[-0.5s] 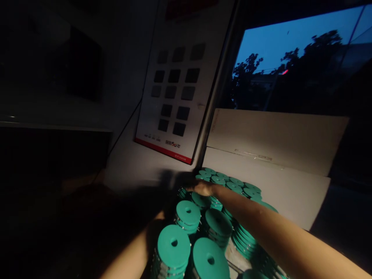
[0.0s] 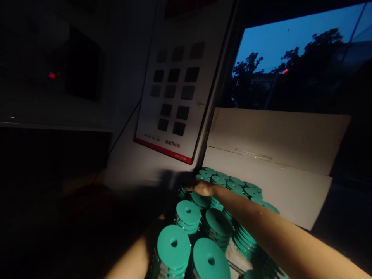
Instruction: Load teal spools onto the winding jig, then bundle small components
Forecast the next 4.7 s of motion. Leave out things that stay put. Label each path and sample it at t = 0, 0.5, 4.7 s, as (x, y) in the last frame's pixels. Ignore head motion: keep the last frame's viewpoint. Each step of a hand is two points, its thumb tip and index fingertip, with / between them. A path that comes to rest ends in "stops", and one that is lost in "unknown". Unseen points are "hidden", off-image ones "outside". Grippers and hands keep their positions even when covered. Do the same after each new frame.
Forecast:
stack of wound teal spools: (184, 193) (177, 176) (261, 226)
right hand: (183, 187)/(182, 186) (185, 176)/(181, 166) (253, 238)/(247, 232)

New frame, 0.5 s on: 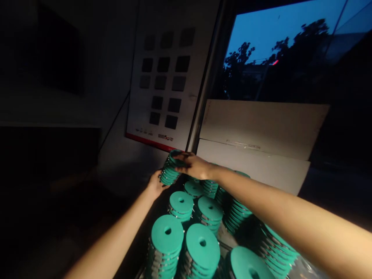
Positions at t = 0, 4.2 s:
stack of wound teal spools: (170, 169) (248, 209)
left hand: (164, 164)/(167, 164) (249, 194)/(245, 186)
right hand: (178, 168)/(173, 159) (241, 220)/(236, 216)

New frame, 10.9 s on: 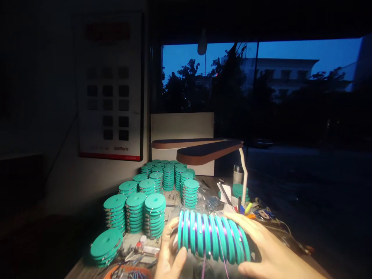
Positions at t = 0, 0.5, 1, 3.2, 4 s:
row of teal spools with purple line: (213, 236) (216, 236) (216, 241) (217, 253) (218, 247)
right hand: (243, 265)/(225, 215) (256, 269)/(229, 218) (238, 238)/(225, 220) (201, 250)/(203, 226) unknown

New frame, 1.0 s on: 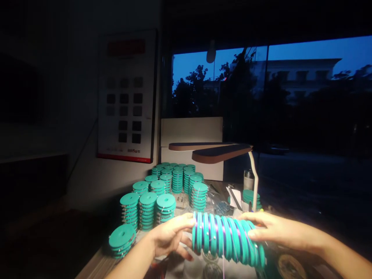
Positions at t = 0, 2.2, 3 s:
row of teal spools with purple line: (227, 238) (228, 248) (229, 243)
left hand: (197, 221)/(205, 224) (212, 230)/(212, 219) (231, 238)/(221, 230)
right hand: (249, 235)/(235, 220) (212, 243)/(214, 223) unknown

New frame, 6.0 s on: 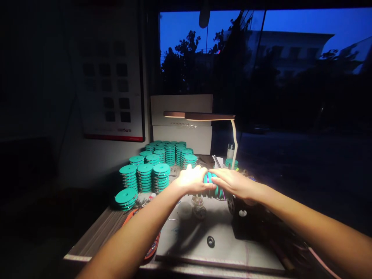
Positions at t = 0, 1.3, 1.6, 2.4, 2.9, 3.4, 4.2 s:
left hand: (218, 187)/(207, 178) (224, 191)/(215, 171) (225, 191)/(214, 172) (224, 192)/(215, 172) (226, 190)/(216, 170) (228, 187)/(217, 170) (227, 190)/(213, 172)
right hand: (213, 178)/(208, 175) (227, 156)/(221, 166) (219, 165)/(220, 173) (218, 170)/(219, 175) (225, 176)/(215, 170) (225, 184)/(218, 171) (223, 185)/(217, 172)

